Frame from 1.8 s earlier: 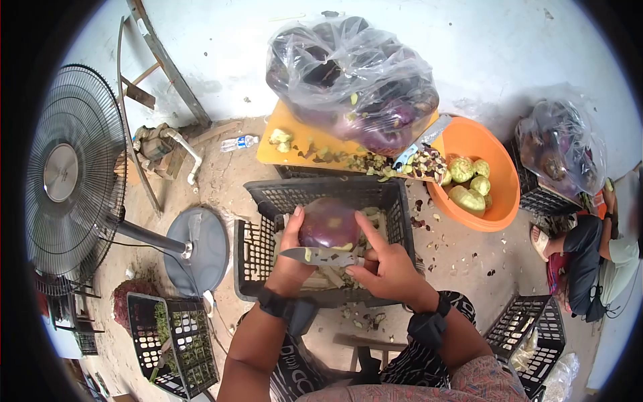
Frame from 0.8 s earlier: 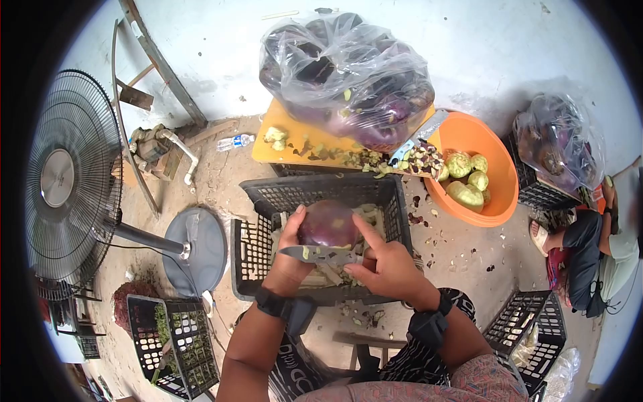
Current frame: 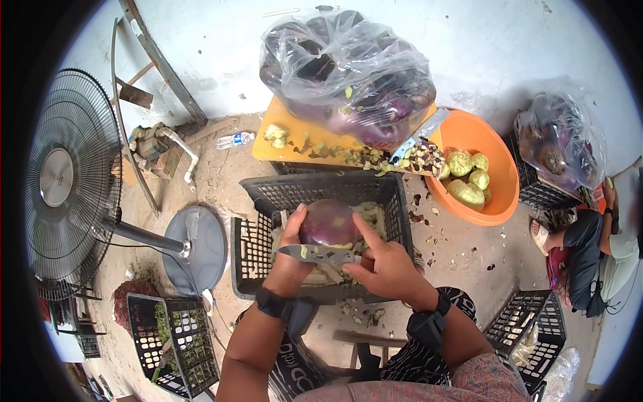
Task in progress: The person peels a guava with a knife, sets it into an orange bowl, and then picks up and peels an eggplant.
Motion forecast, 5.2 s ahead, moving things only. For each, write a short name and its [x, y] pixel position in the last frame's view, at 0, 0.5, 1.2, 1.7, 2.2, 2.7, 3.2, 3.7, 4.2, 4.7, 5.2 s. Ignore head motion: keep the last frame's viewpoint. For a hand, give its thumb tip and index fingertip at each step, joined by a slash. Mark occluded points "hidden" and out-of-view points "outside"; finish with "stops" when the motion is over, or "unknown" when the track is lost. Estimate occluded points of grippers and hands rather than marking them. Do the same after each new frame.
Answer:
small steel paring knife: [323, 254] [322, 251] [326, 249] [321, 237] [326, 229] [327, 223] [334, 218] [319, 242] [325, 237] [326, 231] [320, 234]
left hand: [300, 204]/[327, 204] [298, 206]/[323, 204] [298, 206]/[325, 204] [297, 212]/[322, 204] [296, 217]/[313, 204] [291, 214]/[309, 201] [279, 209]/[311, 196] [290, 204]/[315, 196] [292, 205]/[318, 199] [285, 207]/[313, 198] [279, 203]/[307, 195]
right hand: [347, 271]/[360, 215] [347, 267]/[358, 214] [352, 266]/[360, 213] [346, 259]/[360, 210] [349, 257]/[364, 212] [348, 253]/[360, 214] [353, 252]/[357, 215] [347, 263]/[358, 215] [349, 262]/[362, 215] [349, 258]/[357, 215] [346, 258]/[358, 210]

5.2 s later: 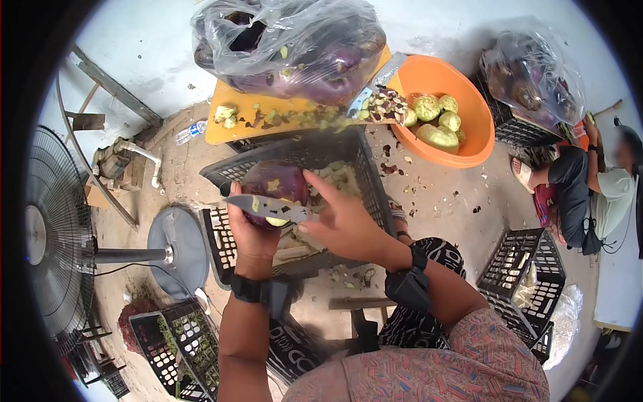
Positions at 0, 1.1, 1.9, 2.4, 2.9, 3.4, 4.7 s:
round purple eggplant: [274, 193] [314, 240] [263, 254] [233, 202] [245, 191] [267, 191] [257, 195]
small steel paring knife: [274, 208] [292, 183] [224, 152] [274, 155] [254, 211] [268, 205] [288, 162]
left hand: [229, 185]/[258, 169] [266, 214]/[311, 199] [224, 232]/[262, 206] [189, 207]/[218, 179] [208, 190]/[233, 171] [227, 184]/[255, 168] [218, 191]/[247, 172]
right hand: [306, 228]/[311, 173] [312, 194]/[311, 163] [237, 160]/[243, 139] [288, 179]/[292, 167] [281, 223]/[283, 177] [293, 219]/[297, 170] [305, 189]/[313, 153]

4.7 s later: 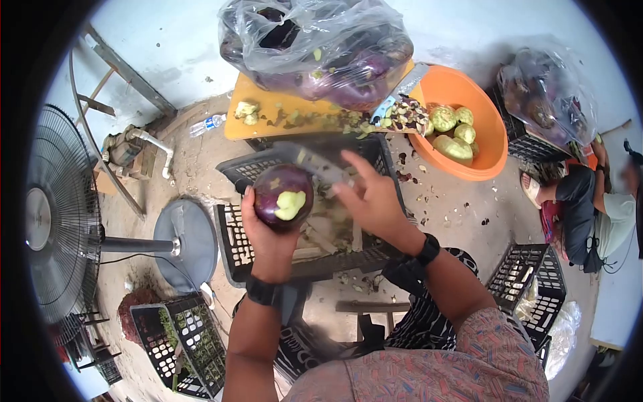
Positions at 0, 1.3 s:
small steel paring knife: [318, 166] [304, 173]
right hand: [335, 194]/[343, 159] [324, 200]/[331, 186]

